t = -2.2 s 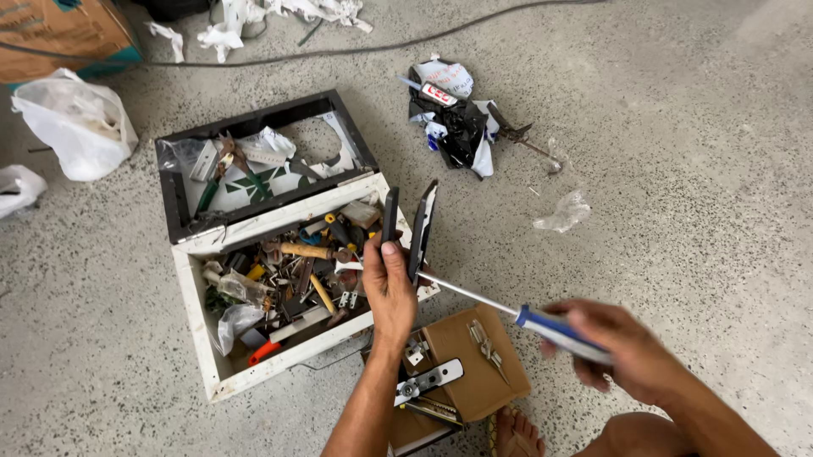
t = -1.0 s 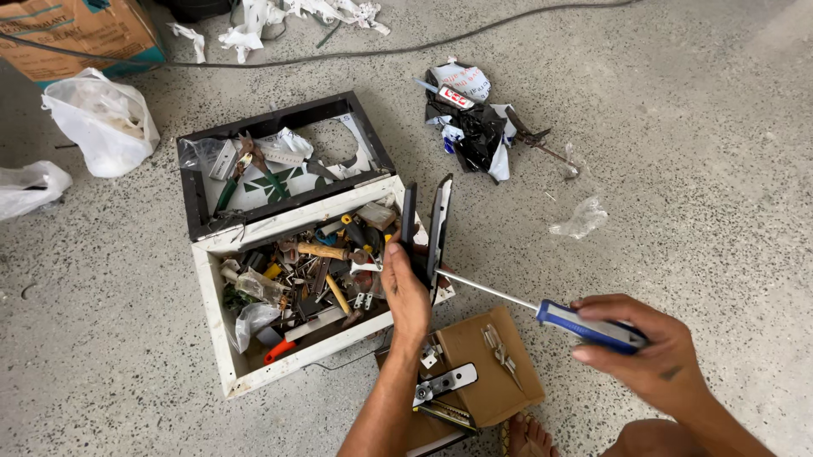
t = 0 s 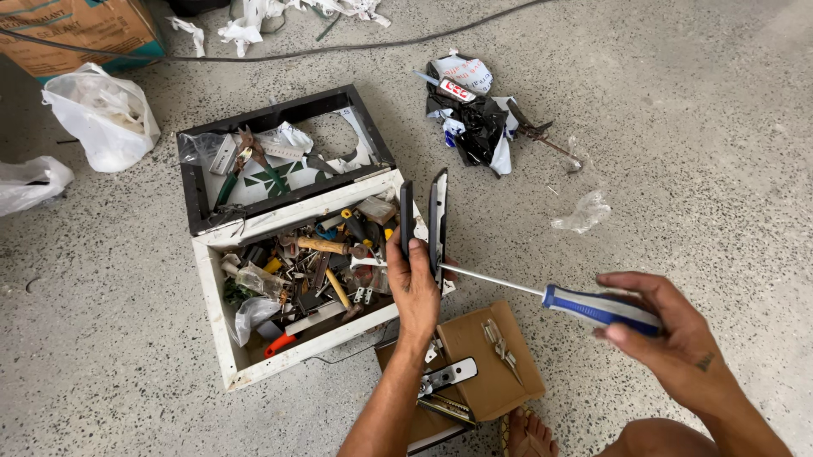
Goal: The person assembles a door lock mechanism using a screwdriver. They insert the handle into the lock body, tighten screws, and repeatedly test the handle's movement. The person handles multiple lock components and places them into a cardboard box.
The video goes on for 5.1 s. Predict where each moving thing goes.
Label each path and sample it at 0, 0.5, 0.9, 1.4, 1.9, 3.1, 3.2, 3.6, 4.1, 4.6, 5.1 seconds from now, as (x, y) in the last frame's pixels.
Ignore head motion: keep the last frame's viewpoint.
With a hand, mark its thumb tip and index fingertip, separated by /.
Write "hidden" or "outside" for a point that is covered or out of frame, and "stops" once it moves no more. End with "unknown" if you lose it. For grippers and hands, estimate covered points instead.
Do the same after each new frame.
blue and grey screwdriver: (550, 297) (559, 301) (631, 359) (599, 388) (602, 347) (588, 349) (587, 354) (629, 371) (585, 387) stops
black and silver lock plate with keyhole: (437, 230) (443, 229) (419, 244) (423, 254) (430, 245) (490, 250) (490, 255) (452, 266) (473, 260) (509, 265) (497, 286)
black lever handle: (406, 220) (414, 214) (411, 215) (407, 218) (403, 220) (450, 239) (452, 243) (433, 248) (449, 237) (488, 256) (480, 272)
left hand: (414, 242)/(419, 227) (411, 240)/(423, 227) (398, 244)/(425, 246) (405, 256)/(431, 256) (402, 245)/(421, 240) (448, 270)/(447, 252) (450, 273)/(449, 258) (422, 265)/(452, 272) (447, 269)/(468, 267) (463, 311)/(463, 306) (432, 373)/(429, 358)
right hand: (614, 331)/(613, 289) (620, 341)/(619, 307) (625, 377)/(632, 353) (579, 395)/(600, 378) (649, 381)/(630, 340) (631, 347)/(608, 333) (630, 371)/(615, 339) (631, 374)/(633, 361) (584, 333)/(563, 296) (498, 304)/(496, 280) (482, 307)/(476, 292)

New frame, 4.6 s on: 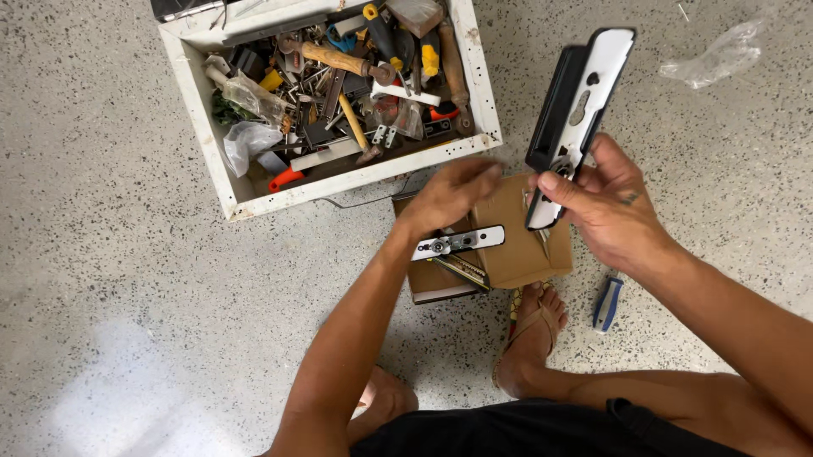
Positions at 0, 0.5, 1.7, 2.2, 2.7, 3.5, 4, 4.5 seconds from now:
black and silver lock plate with keyhole: (579, 127) (553, 151) (532, 177) (574, 109) (557, 90) (520, 216) (526, 210) (551, 121)
lock plate with lever and thumb knob: (455, 242) (459, 244) (478, 216) (526, 120) (534, 101) (477, 174) (496, 163) (504, 119)
black lever handle: (555, 109) (536, 130) hidden hidden hidden (530, 253) (524, 253) (514, 140)
left hand: (500, 174)/(501, 167) (449, 230)/(449, 215) (466, 232)/(470, 205) (518, 183)/(509, 127) (528, 174)/(504, 114) (455, 211)/(459, 173) (478, 207)/(477, 168) (510, 161)/(487, 121)
right hand: (548, 175)/(555, 144) (527, 176)/(524, 155) (519, 196)/(522, 169) (537, 149)/(547, 124) (542, 150)/(543, 122) (530, 224)/(552, 186) (532, 241)/(539, 206) (539, 155)/(561, 138)

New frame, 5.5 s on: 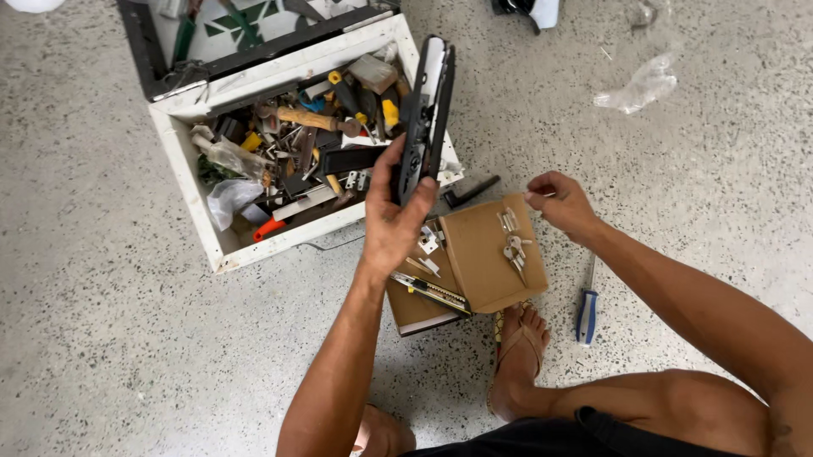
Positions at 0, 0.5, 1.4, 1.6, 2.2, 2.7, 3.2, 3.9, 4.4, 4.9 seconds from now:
black and silver lock plate with keyhole: (440, 117) (446, 148) (438, 141) (438, 145) (454, 132) (462, 126) (457, 126) (489, 152) (555, 125) (525, 149)
lock plate with lever and thumb knob: (419, 121) (429, 148) (415, 134) (410, 135) (433, 134) (443, 131) (437, 131) (460, 153) (433, 226) (434, 285)
black lever handle: (471, 192) (475, 187) (518, 104) (525, 109) (518, 128) (520, 166) (508, 171) (511, 217) (544, 191) (526, 208)
left hand: (431, 185)/(408, 142) (436, 205)/(414, 164) (430, 183)/(409, 148) (425, 186)/(411, 149) (456, 191)/(428, 149) (462, 187)/(436, 144) (458, 190)/(434, 147) (456, 216)/(441, 165) (410, 251)/(416, 232) (422, 282)/(427, 273)
right hand: (506, 181)/(510, 169) (452, 184)/(452, 165) (500, 111)/(531, 50) (514, 111)/(519, 74) (499, 151)/(522, 89) (482, 185)/(498, 153) (482, 188)/(488, 155) (464, 173)/(454, 165) (538, 137)/(522, 118) (503, 160)/(488, 145)

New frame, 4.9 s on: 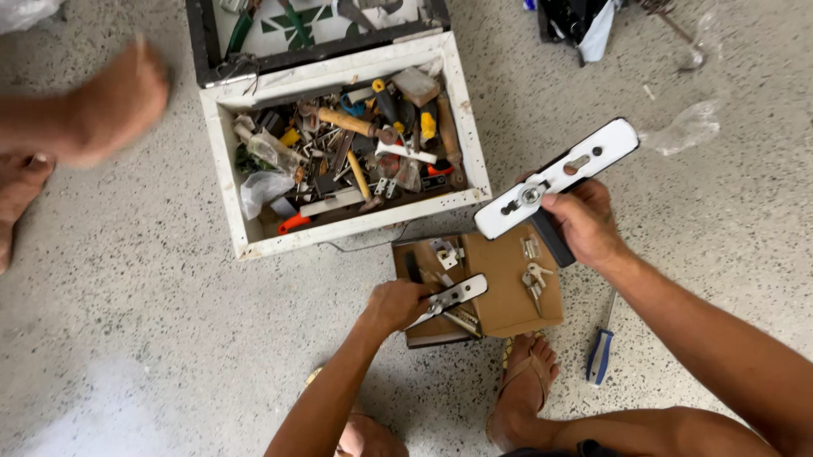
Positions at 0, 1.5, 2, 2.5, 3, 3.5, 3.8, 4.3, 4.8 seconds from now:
black and silver lock plate with keyhole: (558, 179) (596, 201) (601, 202) (540, 170) (441, 170) (401, 170) (405, 181) (404, 179) (512, 189)
lock plate with lever and thumb knob: (445, 301) (421, 301) stops
black lever handle: (551, 237) (528, 201) (533, 202) (563, 209) (485, 222) (455, 248) (454, 260) (460, 248) (525, 205)
left hand: (433, 295)/(438, 288) (539, 258)/(514, 193) (541, 257)/(516, 191) (515, 227)/(515, 184) (428, 221)/(427, 181) (391, 223)/(409, 183) (390, 235)/(412, 184) (394, 234)/(403, 190) (479, 238)/(473, 181)
right hand: (534, 187)/(521, 170) (559, 224)/(557, 200) (566, 221)/(562, 205) (541, 222)/(522, 198) (487, 251)/(471, 198) (436, 289)/(445, 210) (451, 301)/(436, 236) (458, 279)/(455, 230) (503, 222)/(488, 214)

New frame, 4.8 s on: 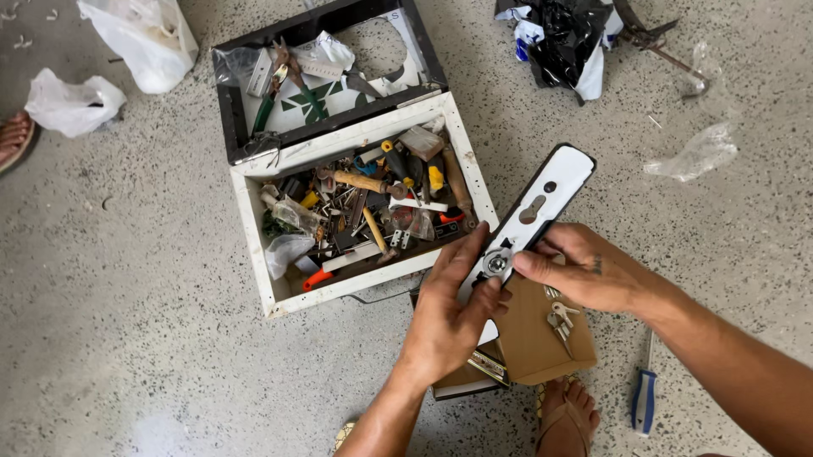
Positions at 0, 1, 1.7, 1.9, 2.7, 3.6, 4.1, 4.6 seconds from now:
blue and grey screwdriver: (647, 371) (647, 371) (647, 371) (647, 371) (647, 371) (647, 371) (647, 371) (710, 363)
black and silver lock plate with keyhole: (523, 231) (626, 275) (563, 212) (549, 225) (515, 245) (515, 235) (484, 204) (482, 186)
black lever handle: (539, 246) (544, 256) (517, 245) (521, 265) (493, 279) (508, 255) (515, 245) (500, 226)
left hand: (494, 283)/(483, 228) (541, 314)/(543, 246) (529, 291)/(498, 238) (523, 289)/(508, 254) (495, 290)/(487, 260) (507, 284)/(485, 240) (481, 260)/(475, 227) (475, 242)/(466, 208)
right hand: (518, 264)/(504, 256) (629, 281)/(561, 237) (574, 232)/(535, 203) (570, 233)/(516, 217) (528, 242)/(486, 238) (505, 249)/(502, 243) (632, 331)/(675, 341) (688, 370)/(722, 372)

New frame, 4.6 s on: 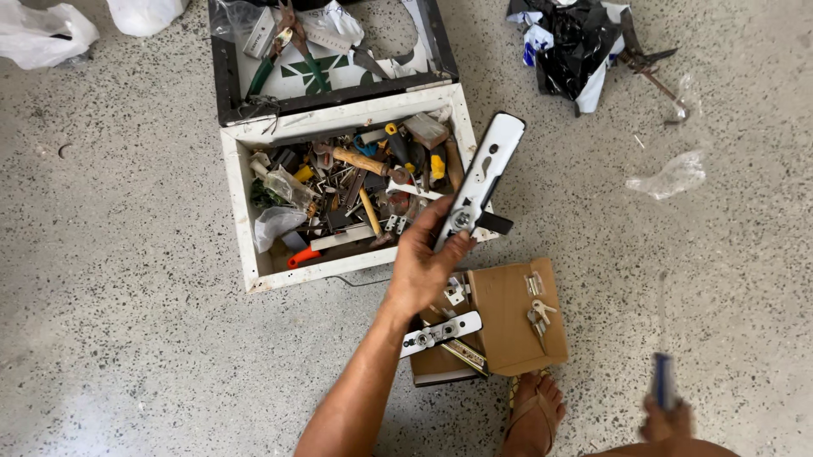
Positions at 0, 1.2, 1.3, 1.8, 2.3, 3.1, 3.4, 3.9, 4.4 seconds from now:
blue and grey screwdriver: (663, 366) (613, 325) (613, 325) (560, 311) (561, 227) (548, 221) (556, 223) (551, 215) (561, 197)
black and silver lock plate with keyhole: (480, 182) (461, 135) (462, 137) (462, 134) (451, 114) (428, 107) (433, 114) (430, 110) (430, 105)
black lever handle: (493, 222) (471, 184) (471, 184) (422, 165) (412, 147) (392, 126) stops
left hand: (468, 235)/(462, 202) (444, 192)/(443, 152) (445, 192)/(442, 153) (439, 193)/(413, 139) (430, 178)/(368, 127) (418, 165)/(355, 131) (424, 169)/(372, 133) (419, 168)/(370, 128) (421, 168)/(372, 125)
right hand: (638, 372)/(666, 375) (639, 330)/(679, 284) (638, 332)/(676, 286) (618, 330)/(633, 284) (634, 263)/(647, 229) (652, 242)/(651, 205) (688, 225)/(649, 205) (647, 234)/(645, 200) (657, 207)/(673, 182)

